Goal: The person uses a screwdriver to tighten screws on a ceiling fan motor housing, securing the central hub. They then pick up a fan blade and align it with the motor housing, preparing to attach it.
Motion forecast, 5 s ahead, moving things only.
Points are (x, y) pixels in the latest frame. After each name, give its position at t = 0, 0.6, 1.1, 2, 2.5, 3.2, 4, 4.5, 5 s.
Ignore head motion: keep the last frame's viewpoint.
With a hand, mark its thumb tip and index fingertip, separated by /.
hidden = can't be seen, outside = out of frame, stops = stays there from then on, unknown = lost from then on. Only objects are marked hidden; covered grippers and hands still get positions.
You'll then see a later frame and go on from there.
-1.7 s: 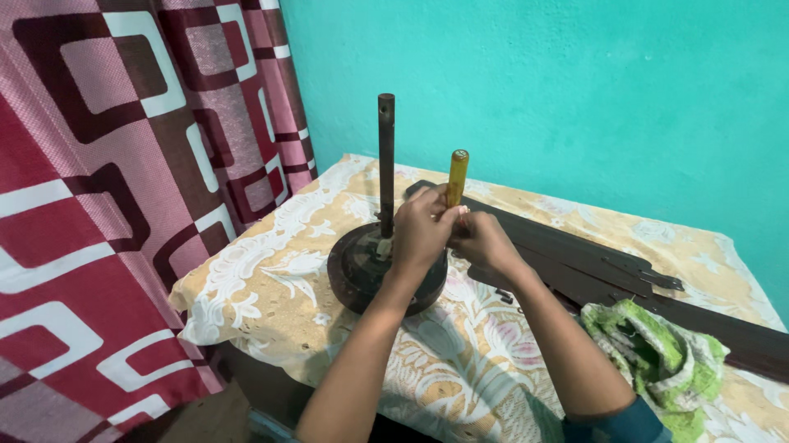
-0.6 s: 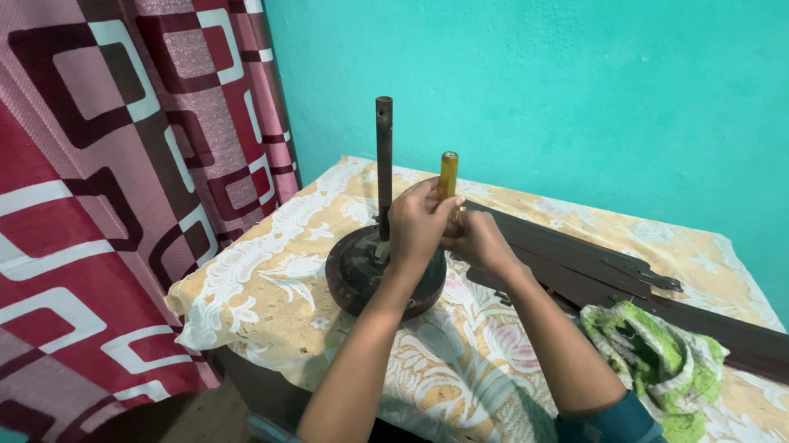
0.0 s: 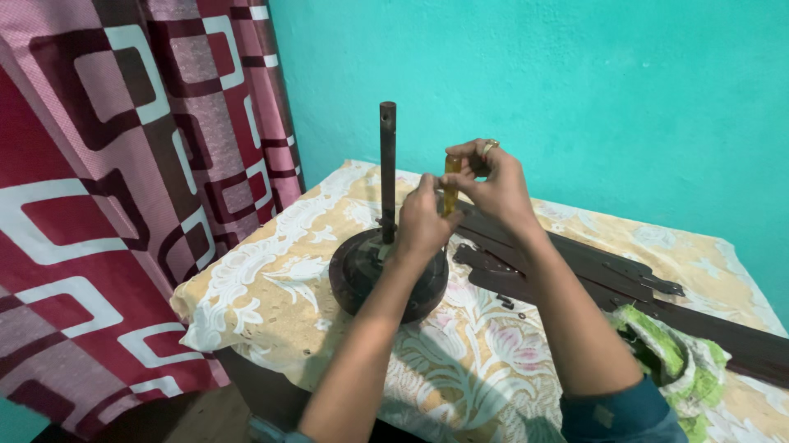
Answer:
left hand: (461, 212)/(439, 187) (449, 210)/(443, 196) (460, 206)/(446, 193) (443, 194)/(437, 178) (454, 195)/(440, 186) (453, 210)/(446, 201) (446, 218)/(440, 207) (449, 216)/(436, 213) (451, 216)/(438, 213)
right hand: (448, 179)/(452, 156) (444, 171)/(438, 150) (449, 167)/(453, 156) (445, 164)/(443, 151) (440, 164)/(447, 156) (433, 174)/(426, 149) (425, 173)/(437, 151) (442, 172)/(431, 145) (451, 172)/(439, 146)

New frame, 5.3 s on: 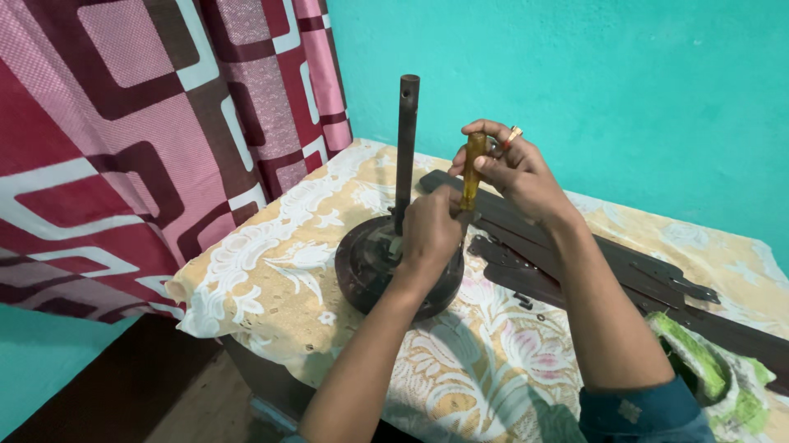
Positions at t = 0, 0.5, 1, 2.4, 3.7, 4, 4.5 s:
left hand: (470, 213)/(460, 205) (470, 214)/(460, 206) (471, 216)/(466, 203) (423, 207)/(406, 209) stops
right hand: (475, 162)/(466, 132) (474, 163)/(464, 134) (472, 166)/(467, 141) (453, 155)/(470, 130) (485, 154)/(492, 141) (474, 169)/(476, 141) (447, 164)/(447, 139)

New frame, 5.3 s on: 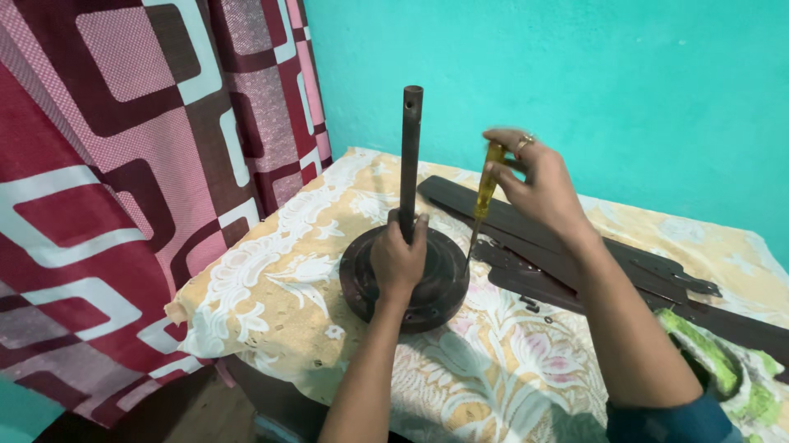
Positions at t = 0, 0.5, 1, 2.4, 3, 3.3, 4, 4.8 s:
yellow-handled screwdriver: (485, 197) (474, 201) (470, 203) (484, 203) (471, 210) (456, 217) (474, 255) (566, 191)
left hand: (426, 216)/(408, 220) (429, 217)/(412, 223) (429, 215)/(417, 219) (427, 212)/(414, 221) (425, 210)/(415, 220) (426, 210)/(418, 220) (428, 216)/(415, 227) (440, 231)/(394, 204)
right hand: (486, 167)/(483, 134) (479, 174)/(469, 144) (471, 181)/(457, 151) (497, 163)/(496, 162) (474, 115)/(472, 157) (467, 118)/(454, 161) (540, 124)/(523, 154) (557, 192)/(562, 204)

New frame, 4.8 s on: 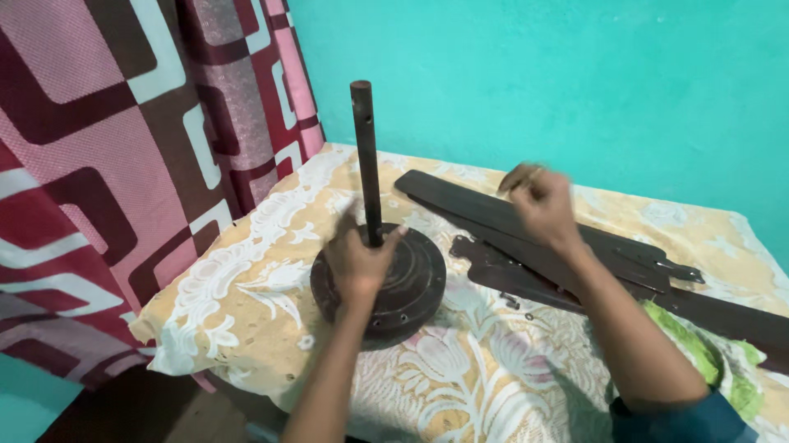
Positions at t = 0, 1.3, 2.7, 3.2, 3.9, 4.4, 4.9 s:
yellow-handled screwdriver: (528, 185) (535, 245) (530, 239) (520, 257) (499, 272) (492, 275) (485, 267)
small dark screw: (508, 298) (498, 290) (497, 294) (500, 287) (488, 270) (492, 268) (484, 264)
small metal washer: (529, 316) (529, 316) (529, 316) (522, 318) (511, 270) (501, 267) (490, 262)
left hand: (403, 230)/(354, 204) (404, 235)/(361, 215) (496, 301)/(495, 272) (502, 288)/(497, 280) (481, 267)/(485, 265) (486, 268)/(489, 265) (479, 266)/(480, 263)
right hand: (519, 186)/(525, 198) (499, 284)/(491, 284) (505, 293)/(499, 288) (531, 318)/(533, 313) (515, 270)/(515, 264) (511, 265)/(507, 264) (506, 264)/(495, 258)

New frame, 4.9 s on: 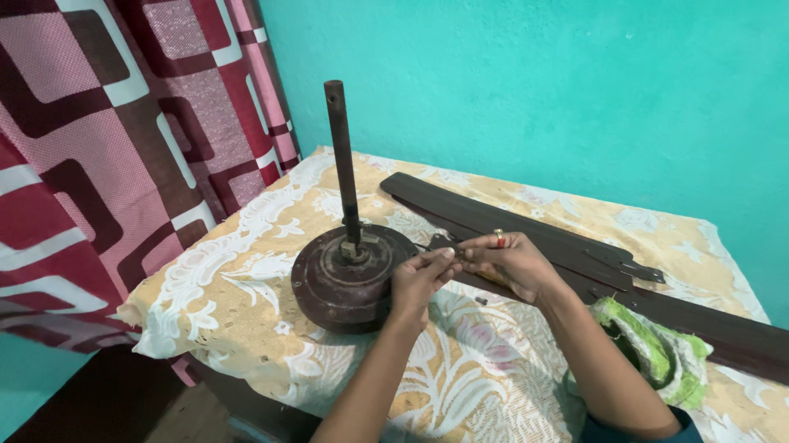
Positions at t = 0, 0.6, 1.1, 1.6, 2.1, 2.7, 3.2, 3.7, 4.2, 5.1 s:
yellow-handled screwdriver: (461, 261) hidden hidden (508, 279) (508, 279) hidden hidden hidden (466, 261) (465, 210)
small dark screw: (454, 253) (431, 238) (416, 238) (416, 237) (414, 247) (412, 251) (412, 262) (414, 257) (414, 262) hidden
small metal washer: (460, 252) (433, 237) hidden hidden hidden hidden hidden hidden hidden hidden
left hand: (449, 255)/(450, 253) (427, 245)/(426, 242) (414, 234)/(411, 234) (363, 219)/(320, 204) (373, 224)/(335, 202) (363, 228)/(350, 212) (359, 229)/(356, 210) (356, 228)/(354, 213) (355, 226)/(351, 207) (436, 225)/(448, 220)
right hand: (473, 253)/(464, 248) (443, 248)/(438, 232) (418, 243)/(415, 235) (419, 237)/(414, 230) (414, 247)/(409, 242) (416, 254)/(406, 249) (413, 264)/(408, 258) (414, 260)/(413, 253) (454, 256)/(469, 254) (465, 199)/(481, 165)

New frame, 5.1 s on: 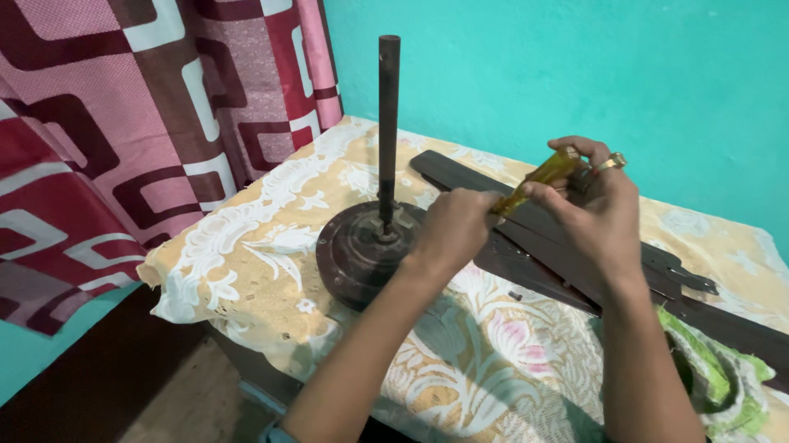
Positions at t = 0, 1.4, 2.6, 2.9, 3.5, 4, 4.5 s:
yellow-handled screwdriver: (518, 197) (501, 197) (496, 199) (487, 190) (463, 174) (460, 169) (464, 166)
left hand: (486, 211)/(499, 207) (460, 223)/(484, 200) (470, 220)/(480, 202) (464, 217)/(470, 196) (465, 192)/(463, 175) (474, 181)/(465, 158) (479, 177)/(468, 163)
right hand: (528, 186)/(551, 148) (506, 188)/(536, 148) (496, 192)/(527, 141) (501, 182)/(499, 120) (470, 139)/(458, 103) (463, 132)/(465, 111) (458, 138)/(475, 113)

